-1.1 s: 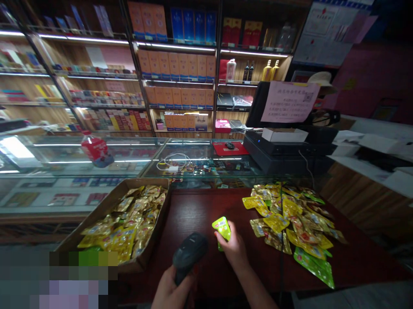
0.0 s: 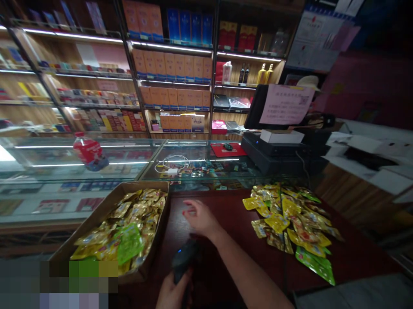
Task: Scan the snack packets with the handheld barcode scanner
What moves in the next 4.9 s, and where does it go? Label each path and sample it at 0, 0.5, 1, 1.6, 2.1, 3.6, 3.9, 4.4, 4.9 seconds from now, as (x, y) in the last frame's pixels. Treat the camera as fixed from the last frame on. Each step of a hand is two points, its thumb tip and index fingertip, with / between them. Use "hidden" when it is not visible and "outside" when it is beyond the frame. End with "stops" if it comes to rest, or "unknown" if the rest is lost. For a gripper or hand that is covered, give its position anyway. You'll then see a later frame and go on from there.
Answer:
black handheld barcode scanner: (185, 259) hidden hidden (194, 262) (193, 259) hidden (189, 259) (187, 260) (197, 256)
yellow snack packet: (251, 203) (245, 203) (229, 206) (222, 219) (223, 217) (135, 220) stops
yellow snack packet: (277, 222) (277, 222) (277, 222) (277, 222) (277, 222) (278, 221) (215, 234) (214, 237) (220, 232)
right hand: (185, 212)/(184, 201) (254, 206)/(247, 198) (228, 211)/(223, 210) (226, 219)/(220, 212) (226, 220)/(220, 213) (272, 222)/(268, 212) (225, 250)/(214, 233) (211, 238)/(218, 225) (214, 236)/(222, 224)

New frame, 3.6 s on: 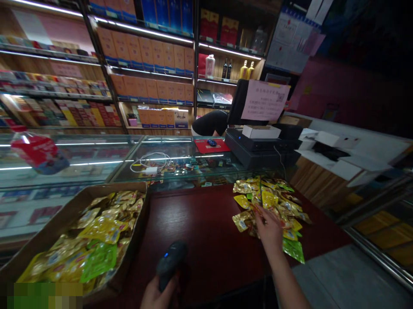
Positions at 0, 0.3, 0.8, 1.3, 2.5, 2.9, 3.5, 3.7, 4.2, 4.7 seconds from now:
black handheld barcode scanner: hidden (171, 263) (169, 264) (179, 258) (167, 261) (169, 266) (165, 267) (166, 265) (147, 273) (156, 267)
yellow snack packet: (259, 213) (199, 233) (198, 235) (204, 230) (98, 230) stops
gold foil snack packet: (243, 221) (243, 221) (243, 221) (243, 221) (239, 220) (209, 212) (201, 226) (203, 226) (124, 220) (119, 213)
right hand: (254, 214)/(251, 205) (209, 247)/(199, 232) (196, 236)/(203, 222) (199, 234)/(207, 221) (251, 223)/(239, 211) (212, 215)/(209, 211) (198, 233)/(199, 222) (199, 232)/(200, 221) (137, 230)/(142, 212) (240, 200)/(239, 194)

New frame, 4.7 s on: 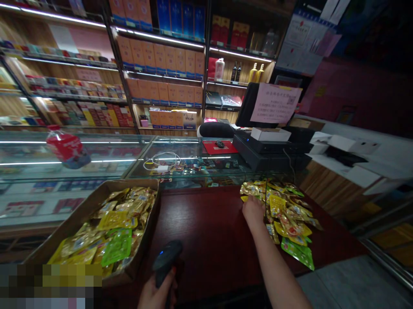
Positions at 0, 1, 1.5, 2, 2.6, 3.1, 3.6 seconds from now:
black handheld barcode scanner: (166, 259) (181, 259) (182, 261) (194, 268) (198, 268) (201, 262) (182, 268)
yellow snack packet: (246, 199) (213, 222) (215, 219) (215, 219) (214, 220) (215, 221) (205, 219)
left hand: (176, 267)/(174, 284) (190, 275)/(185, 285) (192, 279)/(186, 287) (200, 292)/(196, 298) (195, 295)/(202, 291) (197, 290)/(206, 280) (191, 276)/(187, 284)
right hand: (248, 201)/(246, 196) (216, 226)/(218, 212) (218, 225)/(222, 210) (219, 225)/(222, 210) (219, 226)/(223, 207) (219, 226)/(222, 207) (209, 221)/(211, 206)

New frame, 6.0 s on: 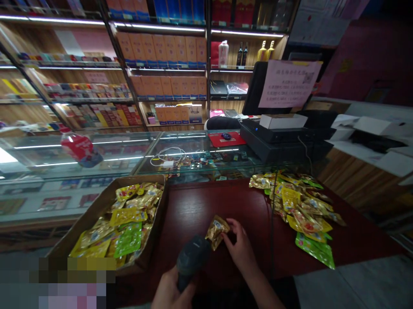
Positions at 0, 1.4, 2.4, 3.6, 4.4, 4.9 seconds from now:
black handheld barcode scanner: (193, 259) hidden (192, 243) (189, 251) stops
gold foil snack packet: (217, 231) (133, 221) hidden hidden hidden hidden
gold foil snack packet: hidden hidden hidden hidden (257, 181) (237, 196)
right hand: (224, 233)/(225, 221) (227, 209)/(222, 204) (227, 214)/(229, 215) (221, 213)/(226, 212) (251, 184)/(258, 178) (236, 206)/(238, 201)

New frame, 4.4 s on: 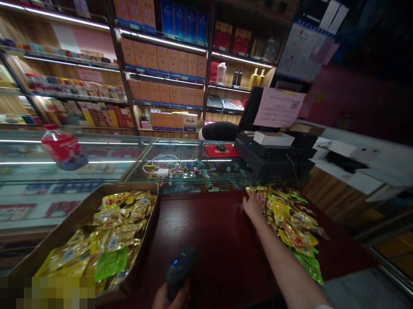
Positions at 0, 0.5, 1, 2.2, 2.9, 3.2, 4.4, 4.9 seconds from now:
black handheld barcode scanner: (184, 269) (184, 269) (182, 271) (190, 273) (190, 272) (194, 272) (180, 266) (180, 264)
gold foil snack packet: (253, 194) (233, 208) (224, 215) (214, 231) (214, 233) (214, 232) (176, 212) hidden
right hand: (247, 197)/(254, 191) (232, 220)/(233, 214) (223, 214)/(224, 203) (218, 222)/(217, 215) (218, 223)/(216, 215) (219, 222)/(217, 215) (185, 200)/(184, 198) unknown

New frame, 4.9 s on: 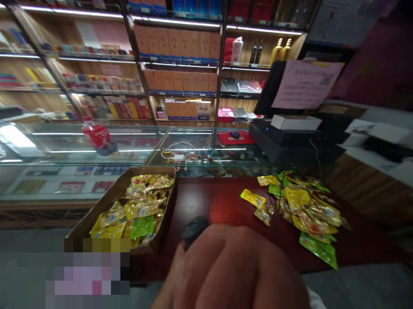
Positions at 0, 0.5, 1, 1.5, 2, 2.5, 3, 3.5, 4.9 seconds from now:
yellow snack packet: (253, 198) (253, 198) (236, 195) (228, 200) (227, 200) (115, 208) stops
gold foil snack packet: (265, 214) (265, 214) (265, 214) (265, 214) (265, 214) (265, 214) (255, 207) (218, 215) (225, 207)

